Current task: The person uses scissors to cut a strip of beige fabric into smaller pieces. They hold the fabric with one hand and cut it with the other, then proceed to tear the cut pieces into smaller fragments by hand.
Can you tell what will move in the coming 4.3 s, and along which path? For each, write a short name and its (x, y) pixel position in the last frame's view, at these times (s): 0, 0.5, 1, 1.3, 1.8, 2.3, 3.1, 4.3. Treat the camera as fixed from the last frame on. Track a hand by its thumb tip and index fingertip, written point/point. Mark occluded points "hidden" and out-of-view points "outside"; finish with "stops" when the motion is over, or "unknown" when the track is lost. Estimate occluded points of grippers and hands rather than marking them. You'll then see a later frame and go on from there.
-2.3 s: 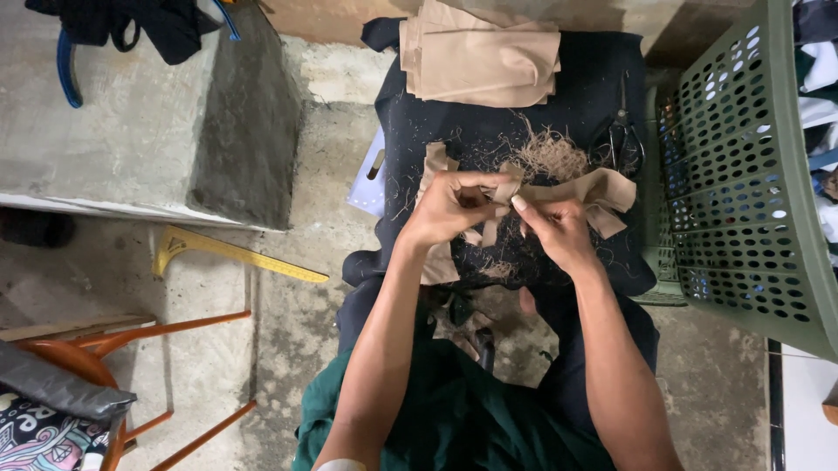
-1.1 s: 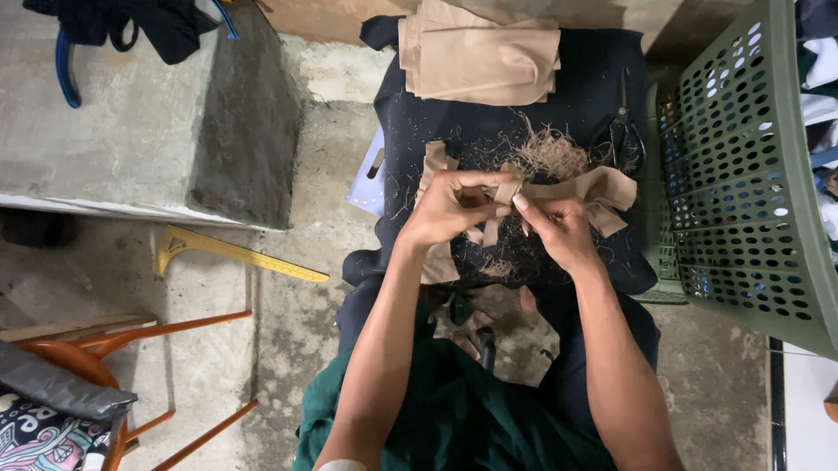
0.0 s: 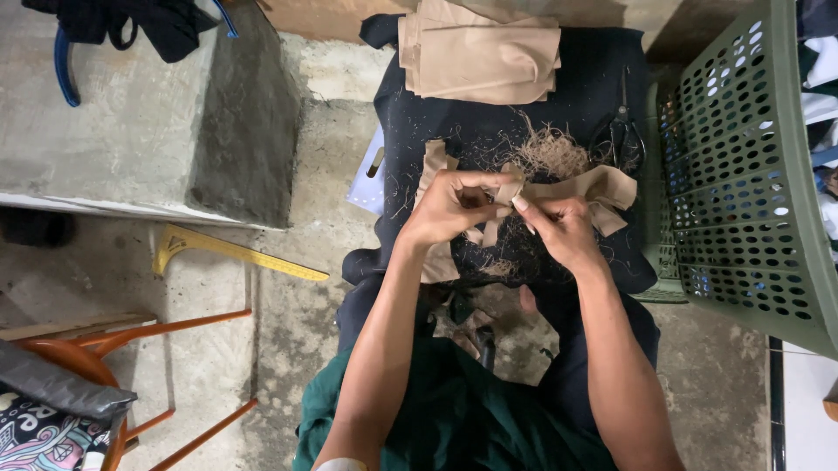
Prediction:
long beige fabric strip: (547, 190) (547, 190) (547, 187) (549, 187) (544, 187) (543, 187) (544, 187) (517, 187)
left hand: (509, 214)/(521, 178) (509, 214)/(520, 174) (508, 208)/(517, 165) (505, 206)/(512, 163) (505, 204)/(512, 161) (509, 207)/(519, 161) (506, 209)/(515, 165) (502, 217)/(514, 179)
right hand: (516, 203)/(535, 240) (516, 199)/(525, 237) (509, 195)/(517, 227) (512, 197)/(520, 229) (510, 198)/(518, 230) (510, 196)/(519, 230) (508, 195)/(531, 235) (516, 200)/(515, 204)

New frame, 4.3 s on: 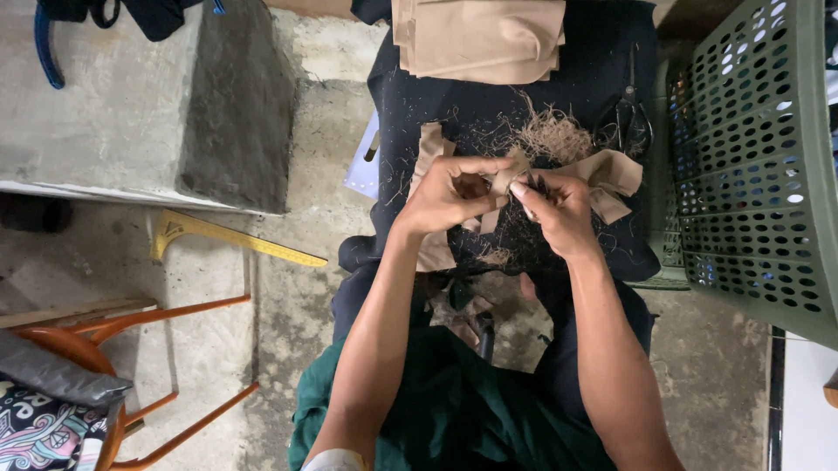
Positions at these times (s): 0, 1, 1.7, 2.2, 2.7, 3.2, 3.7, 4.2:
long beige fabric strip: (516, 173) (522, 162) (519, 165) (514, 179) (510, 191) (521, 189) (515, 188) (500, 166)
small black thread snips: (537, 187) (542, 184) (557, 183) (553, 183) (557, 184) (560, 177) (565, 172) (527, 169)
left hand: (500, 204)/(512, 164) (503, 191)/(516, 153) (493, 171)/(502, 176) (496, 190)/(500, 190) (496, 195)/(504, 172) (498, 201)/(520, 198) (499, 201)/(523, 179) (491, 189)/(508, 150)
right hand: (515, 186)/(513, 190) (513, 180)/(522, 206) (530, 169)/(543, 172) (522, 175)/(520, 167) (522, 181)/(523, 173) (521, 187)/(521, 174) (532, 166)/(548, 142) (517, 182)/(516, 204)

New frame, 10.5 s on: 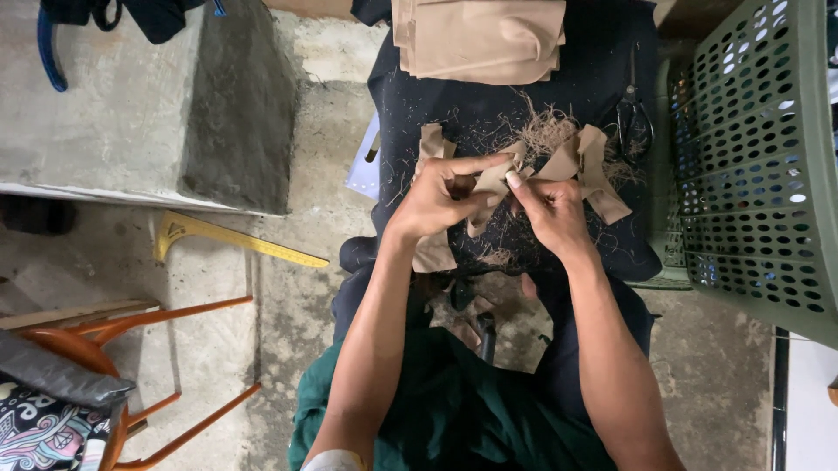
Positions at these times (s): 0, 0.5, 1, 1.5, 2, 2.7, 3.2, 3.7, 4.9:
right hand: (508, 178)/(508, 213) (510, 179)/(510, 213) (508, 176)/(510, 214) (508, 177)/(511, 214) (509, 178)/(508, 211) (508, 179)/(517, 217) (511, 179)/(518, 219) (509, 179)/(528, 224) (507, 178)/(530, 226)

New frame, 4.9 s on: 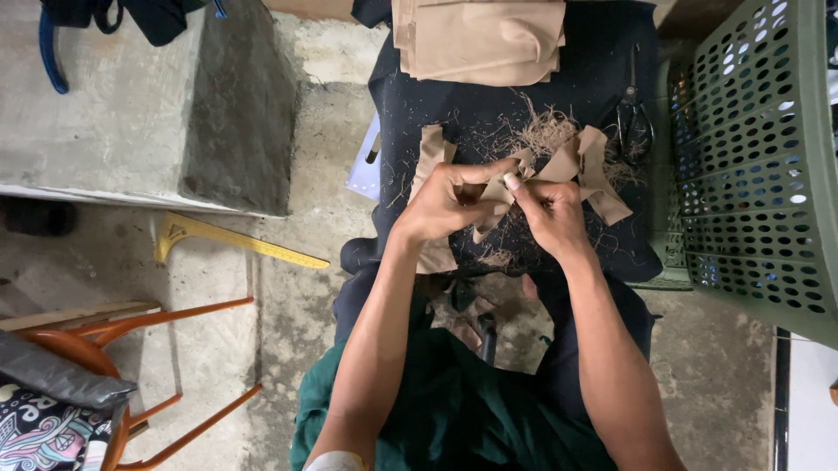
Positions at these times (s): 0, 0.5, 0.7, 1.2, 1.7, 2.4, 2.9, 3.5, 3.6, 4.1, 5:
long beige fabric strip: (499, 190) (497, 188) (497, 188) (497, 188) (498, 189) (499, 193) (502, 195) (508, 190) (516, 189) (521, 194) (550, 258)
small black thread snips: hidden hidden hidden hidden hidden hidden hidden (538, 200) (563, 182) (566, 194) (589, 219)
left hand: (504, 212)/(519, 164) (502, 209)/(515, 163) (501, 208)/(516, 163) (500, 210)/(515, 163) (500, 211)/(517, 164) (503, 215)/(517, 166) (512, 219)/(527, 168) (509, 218)/(522, 164) (509, 217)/(527, 166) (492, 231)/(512, 185) (556, 299)/(567, 207)
right hand: (507, 180)/(530, 227) (508, 180)/(531, 228) (509, 180)/(527, 226) (507, 177)/(521, 223) (509, 183)/(530, 228) (507, 180)/(534, 226) (502, 180)/(529, 227) (538, 179)/(535, 214) (540, 188)/(539, 187) (515, 193)/(528, 182) (559, 218)/(536, 250)

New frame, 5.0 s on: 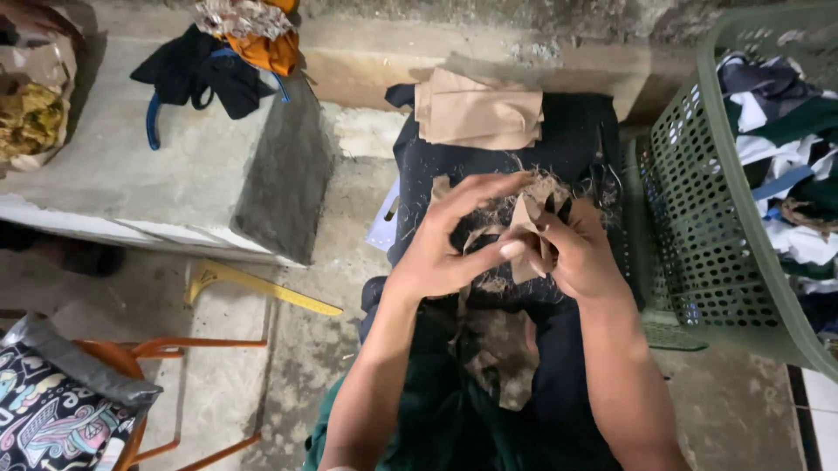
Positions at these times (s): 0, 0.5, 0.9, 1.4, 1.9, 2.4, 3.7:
long beige fabric strip: (524, 233) (537, 182) (492, 170) (489, 176) (486, 157) (486, 169) (485, 166)
small black thread snips: (555, 213) (580, 168) (575, 158) (582, 154) (567, 158) (567, 161) (571, 177)
left hand: (525, 249)/(525, 177) (544, 164)/(542, 150) (504, 126)/(514, 125) (509, 153)/(525, 126) (506, 160)/(518, 138) (499, 144)/(509, 133) (504, 150)/(506, 133)
right hand: (532, 212)/(519, 242) (542, 164)/(531, 187) (521, 138)/(525, 127) (533, 141)/(541, 142) (515, 152)/(520, 159) (511, 153)/(516, 159) (516, 165)/(520, 160)

